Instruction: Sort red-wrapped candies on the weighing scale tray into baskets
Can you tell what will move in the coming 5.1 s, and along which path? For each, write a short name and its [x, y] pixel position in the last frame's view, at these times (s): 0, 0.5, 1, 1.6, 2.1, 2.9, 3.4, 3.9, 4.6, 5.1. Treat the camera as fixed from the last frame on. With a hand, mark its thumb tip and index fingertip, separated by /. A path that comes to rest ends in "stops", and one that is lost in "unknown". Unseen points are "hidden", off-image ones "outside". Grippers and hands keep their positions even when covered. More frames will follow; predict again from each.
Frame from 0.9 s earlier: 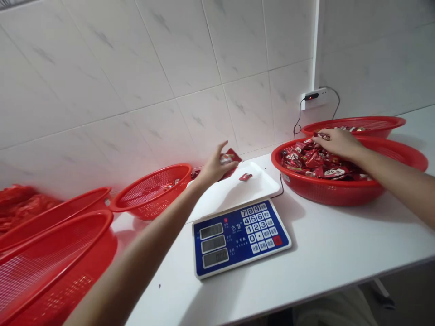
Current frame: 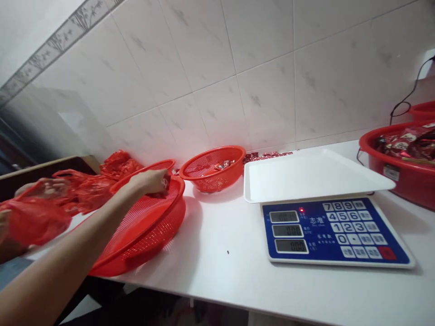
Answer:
bunch of red-wrapped candies: [160, 187] [161, 209] [161, 209] [161, 209] [161, 209] [161, 209] [161, 209] [161, 209] [161, 209] hidden
handful of small red candies: hidden hidden outside [359, 125] [345, 138] [331, 116] [301, 137] [304, 173] stops

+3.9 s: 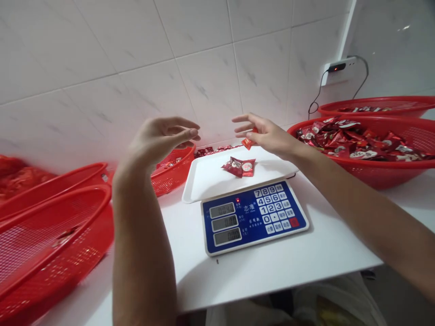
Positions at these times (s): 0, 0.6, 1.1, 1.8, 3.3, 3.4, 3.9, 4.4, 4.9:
dark red candy packet bunch: hidden hidden hidden [301, 65] [295, 61] [295, 59] [307, 46] [294, 61] [297, 49]
red packet with white label: hidden hidden hidden [306, 114] [215, 170] [215, 170] [215, 170] [215, 170] hidden
left hand: [198, 131]/[200, 129] [210, 130]/[211, 128] [216, 131]/[215, 132] [237, 125]/[236, 130] [200, 139]/[195, 137] [202, 138]/[197, 137] [215, 141]/[209, 140] [245, 164]/[242, 142] [263, 180]/[265, 156]
right hand: [246, 137]/[231, 123] [312, 149]/[304, 137] [318, 139]/[318, 132] [285, 72]/[291, 72] [273, 57]/[289, 69] [275, 52]/[289, 68] [290, 41]/[296, 57] [279, 58]/[288, 65] [277, 52]/[292, 59]

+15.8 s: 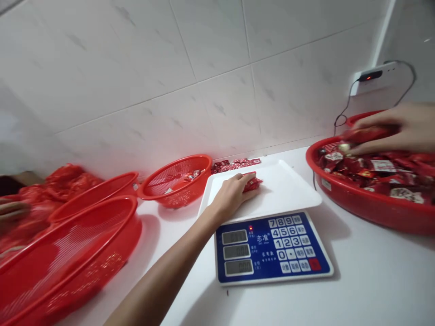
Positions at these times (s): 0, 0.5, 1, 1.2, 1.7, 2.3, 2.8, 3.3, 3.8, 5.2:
pile of red candy packets: [251, 183] [106, 207] [109, 238] [109, 238] [109, 238] [109, 238] [109, 238] [109, 238] [109, 238] hidden
red candy with gold ends: [350, 143] [322, 157] [301, 169] [267, 176] [267, 182] stops
long red candy stick: hidden hidden hidden hidden [274, 159] [264, 171] [247, 192] stops
flat red candy packet: [368, 134] [336, 147] [309, 157] [280, 167] [287, 179] [282, 188] [276, 173] [284, 184] [276, 175] hidden
left hand: [259, 191]/[257, 177] [126, 203]/[118, 206] [128, 195]/[125, 196] [190, 169]/[188, 171] [271, 158]/[259, 151] [261, 171]/[259, 172] [255, 178]/[247, 168] [269, 179]/[269, 175] [244, 184]/[241, 181] [268, 173]/[259, 184]

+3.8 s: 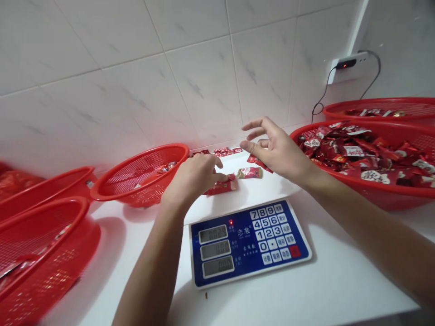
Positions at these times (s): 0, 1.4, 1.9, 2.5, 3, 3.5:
flat red candy packet: [259, 162] hidden [246, 178] stops
dark red candy packet bunch: hidden hidden [345, 158] [288, 107] [255, 118] [284, 102]
small dark red candy: hidden hidden hidden [248, 123] [203, 142] [222, 156]
left hand: [224, 174]/[221, 171] [250, 161]/[241, 173] unknown
right hand: [238, 144]/[245, 130] [300, 142]/[294, 141] [349, 165]/[338, 162] [269, 81]/[275, 114] [242, 109]/[244, 113] [270, 87]/[266, 95]

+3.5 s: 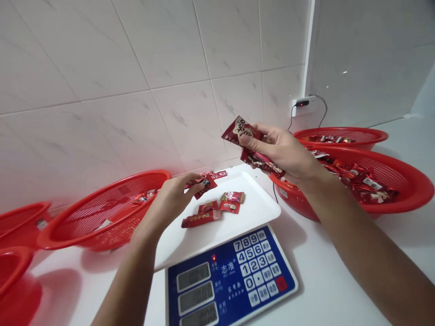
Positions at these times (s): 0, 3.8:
small dark red candy: [203, 186] [202, 204]
left hand: [203, 183]/[203, 184] [172, 170]/[177, 171]
right hand: [236, 136]/[236, 138] [269, 127]/[270, 123]

